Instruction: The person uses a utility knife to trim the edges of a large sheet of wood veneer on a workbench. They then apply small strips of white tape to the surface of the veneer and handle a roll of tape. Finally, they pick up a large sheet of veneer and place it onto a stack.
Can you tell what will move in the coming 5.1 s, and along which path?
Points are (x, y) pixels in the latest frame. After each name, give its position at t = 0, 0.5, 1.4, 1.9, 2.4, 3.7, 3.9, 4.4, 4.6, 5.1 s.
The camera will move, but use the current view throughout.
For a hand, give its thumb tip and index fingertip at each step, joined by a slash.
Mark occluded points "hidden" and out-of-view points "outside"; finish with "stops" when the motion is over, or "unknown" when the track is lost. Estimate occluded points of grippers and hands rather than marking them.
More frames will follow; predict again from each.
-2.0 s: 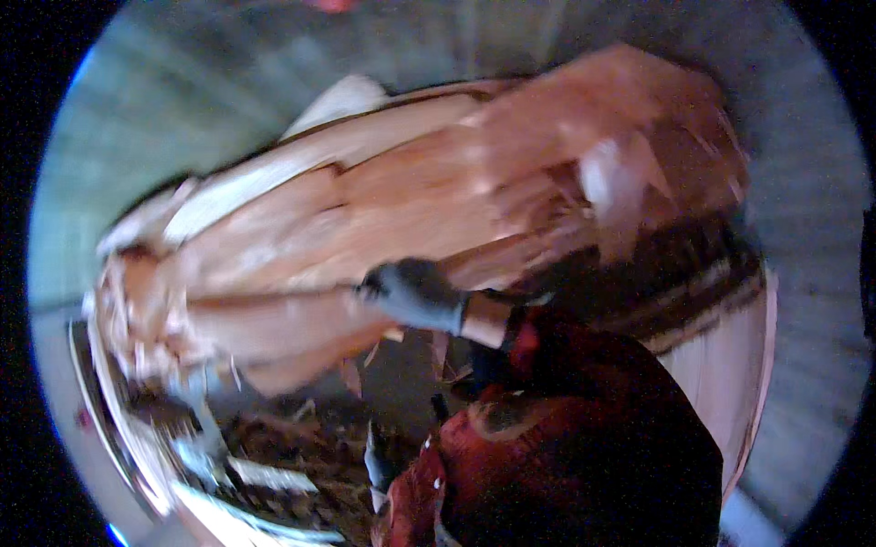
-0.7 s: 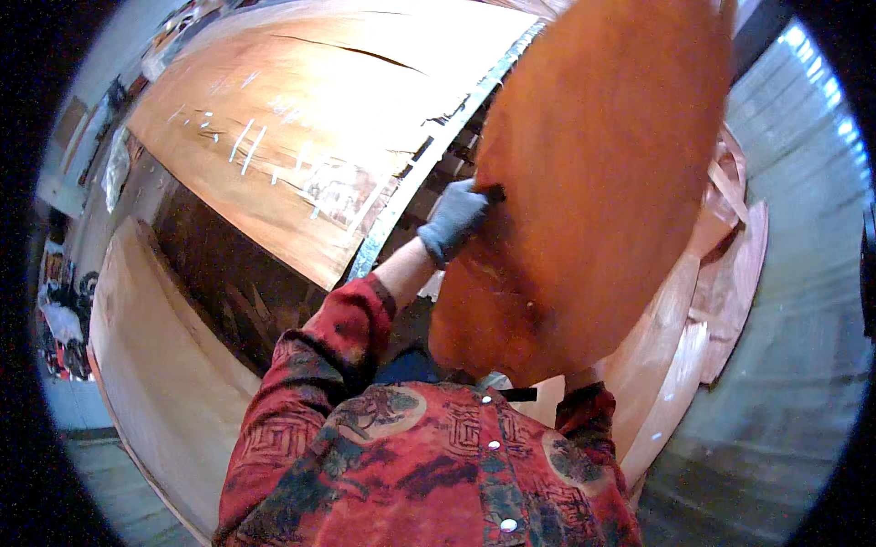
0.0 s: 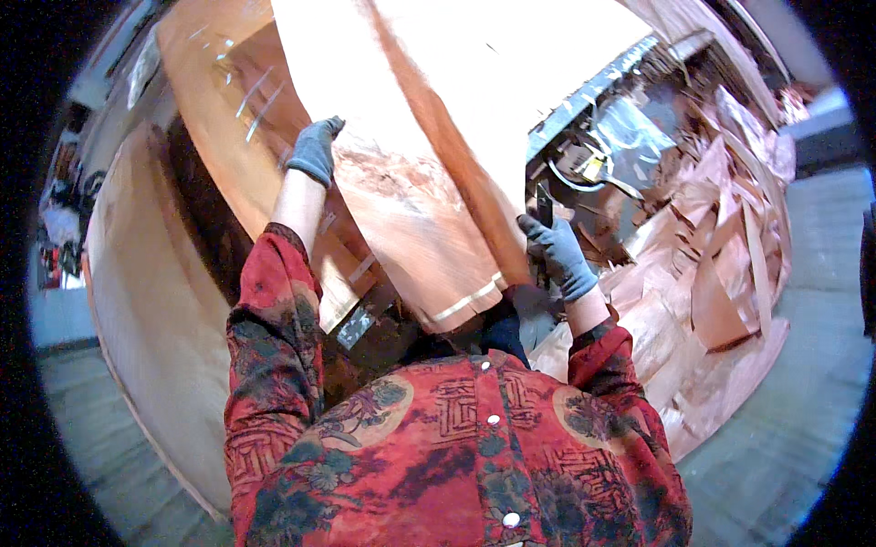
large pinkish veneer sheet: (424, 150) (429, 111) (440, 54) (431, 77) (424, 93) (399, 27) stops
black utility knife: (543, 208) (521, 164) (510, 33) (482, 75) (485, 72) (489, 85) (486, 81) (451, 96) (458, 100) (499, 118)
left hand: (343, 114)/(351, 115) (364, 233)/(362, 228) (350, 105)/(344, 100) (370, 146)/(363, 155) (378, 160)/(343, 154) (478, 129)/(422, 106) (479, 131)/(430, 106) stops
right hand: (520, 222)/(527, 229) (502, 179)/(510, 188) (488, 38)/(482, 40) (475, 92)/(481, 94) (481, 92)/(491, 95) (487, 97)/(501, 96) (490, 88)/(496, 88) (474, 92)/(468, 88) (480, 99)/(478, 95) (517, 121)/(517, 115)

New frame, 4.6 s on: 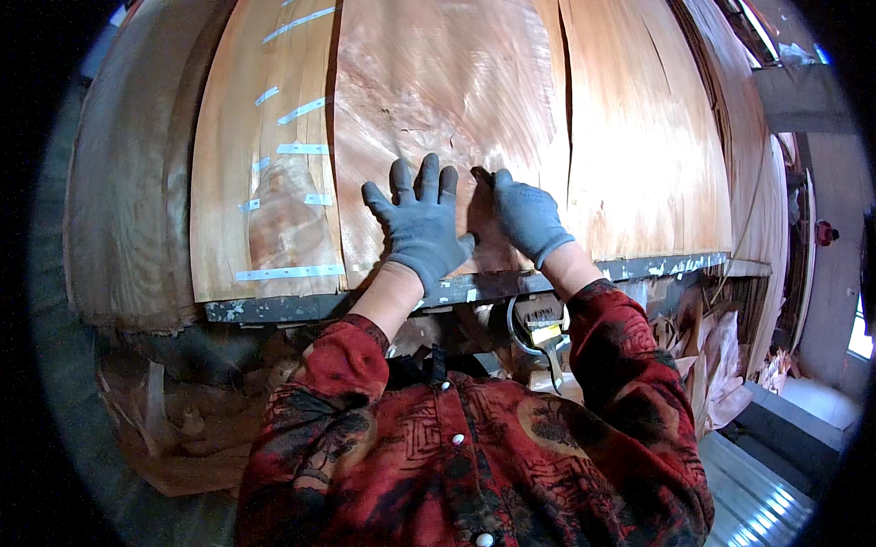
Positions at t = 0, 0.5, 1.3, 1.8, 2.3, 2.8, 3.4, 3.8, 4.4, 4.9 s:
black utility knife: (485, 179) (506, 229) (510, 322) (461, 188) (480, 183) (477, 187) (456, 221) (440, 253) (451, 259) (426, 192)
left hand: (468, 233)/(448, 169) (466, 231)/(447, 170) (461, 214)/(454, 165) (426, 199)/(451, 153) (441, 186)/(465, 159) (441, 184)/(467, 162) (437, 187)/(464, 162) (436, 188)/(465, 154) (394, 202)/(413, 150) (391, 205)/(408, 149)
right hand: (504, 199)/(507, 191) (517, 248)/(524, 241) (503, 327)/(512, 322) (459, 192)/(465, 198) (474, 190)/(484, 199) (467, 197)/(477, 204) (450, 239)/(460, 244) (431, 269)/(443, 274) (442, 266)/(457, 269) (445, 215)/(447, 207)

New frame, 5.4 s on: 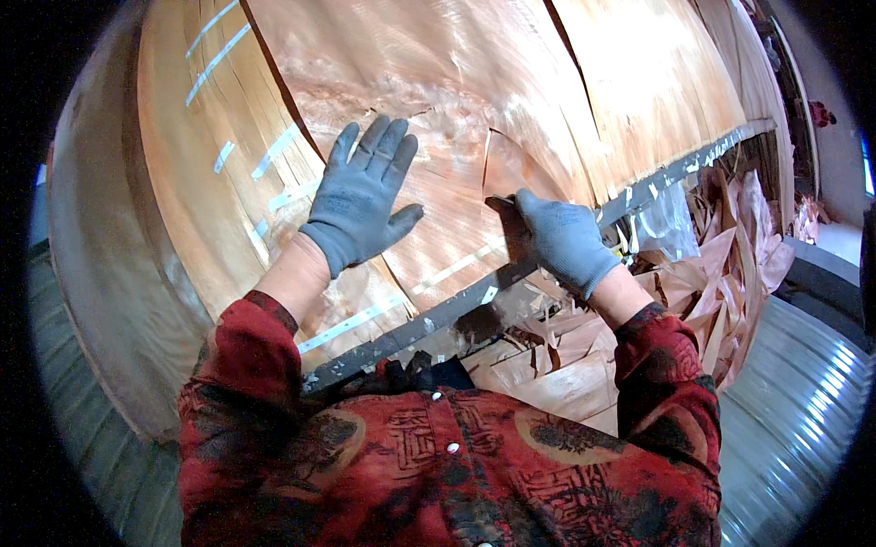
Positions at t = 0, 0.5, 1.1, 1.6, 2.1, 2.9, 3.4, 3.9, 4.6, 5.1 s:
large pinkish veneer sheet: (411, 68) (411, 68) (411, 68) (411, 68) (411, 68) (411, 68) (378, 26) outside (397, 37) (387, 23)
black utility knife: (502, 205) (467, 230) (451, 185) (444, 240) (443, 282) (556, 294) (517, 76) (536, 74) (546, 95) (279, 130)
left hand: (417, 204)/(411, 140) (413, 188)/(417, 136) (420, 180)/(424, 133) (425, 184)/(423, 130) (434, 196)/(420, 125) (436, 201)/(418, 126) (442, 222)/(437, 212) (428, 224)/(423, 212) (438, 224)/(427, 217) (449, 225)/(457, 211)
right hand: (523, 223)/(528, 209) (453, 215)/(461, 213) (434, 197)/(451, 208) (437, 265)/(455, 263) (438, 306)/(456, 304) (537, 304)/(554, 283) (495, 111)/(545, 73) (515, 121)/(550, 102) (516, 126)/(555, 106) (308, 161)/(313, 107)

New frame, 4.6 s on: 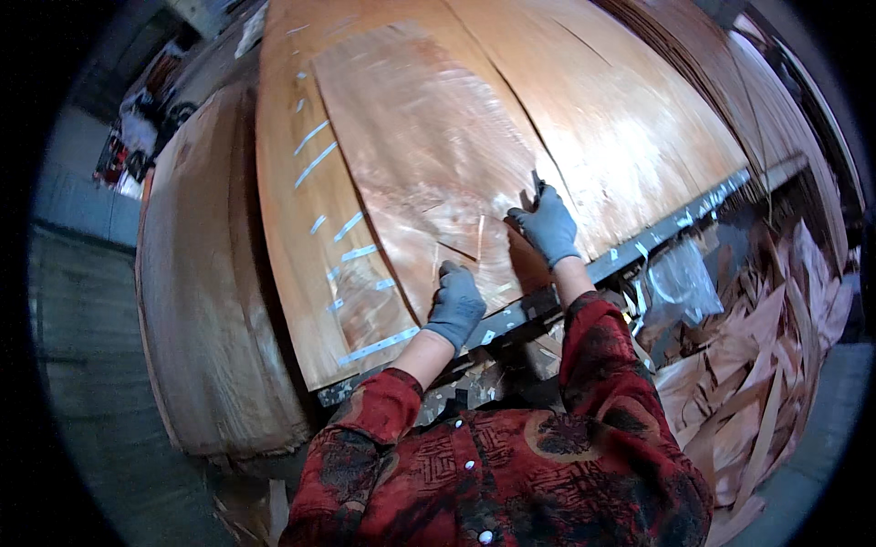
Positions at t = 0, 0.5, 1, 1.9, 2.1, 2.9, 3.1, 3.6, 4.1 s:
large pinkish veneer sheet: (424, 157) (418, 148) (417, 126) (679, 525) (648, 523) hidden hidden hidden hidden
black utility knife: (537, 187) (354, 215) (449, 88) hidden hidden (564, 207) stops
two-pointed veneer patch: (490, 267) (490, 267) (490, 267) (490, 267) (490, 267) (490, 267) (495, 265) (602, 152) (602, 152)
pointed tan veneer scrap: hidden hidden hidden hidden hidden hidden hidden (529, 257) (535, 233)
left hand: (461, 290)/(453, 285) (478, 298)/(487, 289) (463, 293)/(462, 271) (469, 263)/(463, 253) (461, 265)/(461, 259) (449, 291)/(457, 271) (440, 287)/(444, 268) (424, 252)/(411, 215) (428, 250)/(425, 224)
right hand: (510, 213)/(542, 195) (371, 234)/(375, 201) (438, 95)/(442, 99) outside (663, 527)/(670, 522) (541, 246)/(552, 235) (543, 256)/(553, 255) (533, 287)/(538, 239) (555, 222)/(554, 223)

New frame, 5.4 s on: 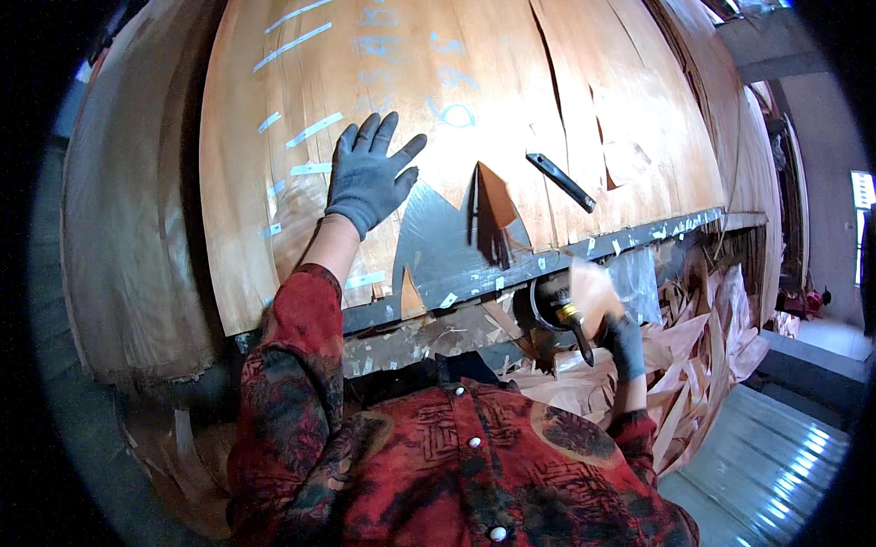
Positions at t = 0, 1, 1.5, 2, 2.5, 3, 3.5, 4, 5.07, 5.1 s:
two-pointed veneer patch: (624, 144) (624, 144) (624, 144) (624, 144) (624, 134) (558, 149) (456, 237) (461, 231) (473, 226) (473, 226)
pointed tan veneer scrap: (497, 212) (502, 215) (468, 217) (517, 299) hidden hidden hidden hidden hidden hidden
left hand: (411, 168)/(422, 135) (411, 169)/(420, 136) (409, 168)/(420, 135) (408, 170)/(418, 138) (394, 176)/(407, 142) (398, 175)/(411, 141) (404, 230)/(395, 182) (403, 202)/(371, 134) (441, 193)/(461, 163) (440, 193)/(460, 163)
right hand: (602, 316)/(615, 304) (526, 209)/(522, 219) (489, 249)/(519, 198) (548, 286)/(540, 270) (607, 160)/(628, 181) (564, 183)/(557, 177) (510, 234)/(514, 232) (505, 216)/(509, 225) (614, 259)/(618, 257) (611, 257)/(613, 254)

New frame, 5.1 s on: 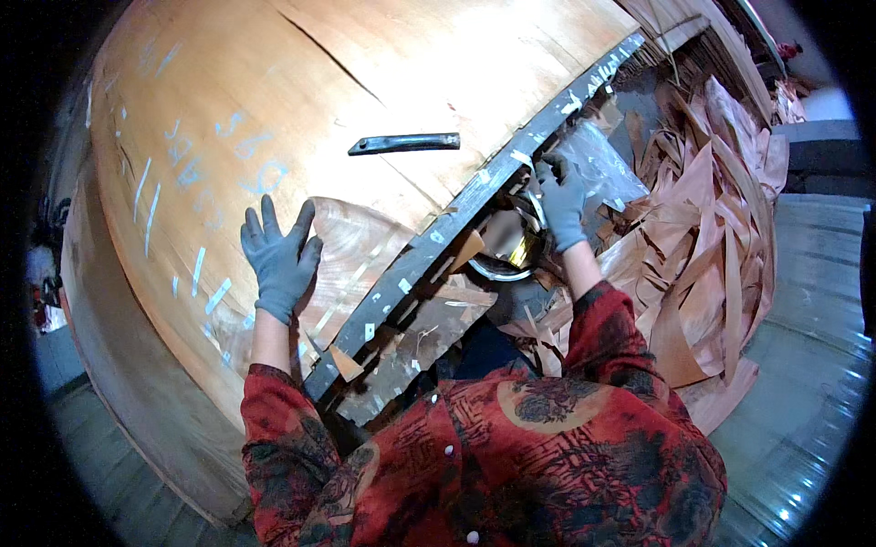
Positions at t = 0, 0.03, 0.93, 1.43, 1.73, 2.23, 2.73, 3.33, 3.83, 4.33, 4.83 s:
white tape strip: (523, 160) (522, 160) (514, 186) (368, 174) (307, 208) hidden hidden hidden hidden hidden hidden
white tape strip: hidden hidden hidden hidden hidden hidden hidden (470, 293) (365, 262) hidden hidden
left hand: (316, 239)/(310, 204) (315, 240)/(309, 205) (382, 242)/(372, 196) (384, 256)/(370, 221) (380, 259)/(369, 229) (358, 236)/(310, 200) (369, 203)/(345, 175) (391, 259)/(353, 217) (363, 315)/(325, 285) (305, 288)/(252, 285) (304, 286)/(258, 281)
right hand: (538, 166)/(544, 160) (537, 165)/(540, 159) (524, 201)/(519, 202) (377, 181)/(385, 185) (317, 204)/(326, 203) (336, 174)/(356, 166) (365, 171)/(375, 168) (478, 299)/(475, 305) (376, 272)/(375, 267) (377, 297)/(361, 285) (373, 275)/(348, 272)

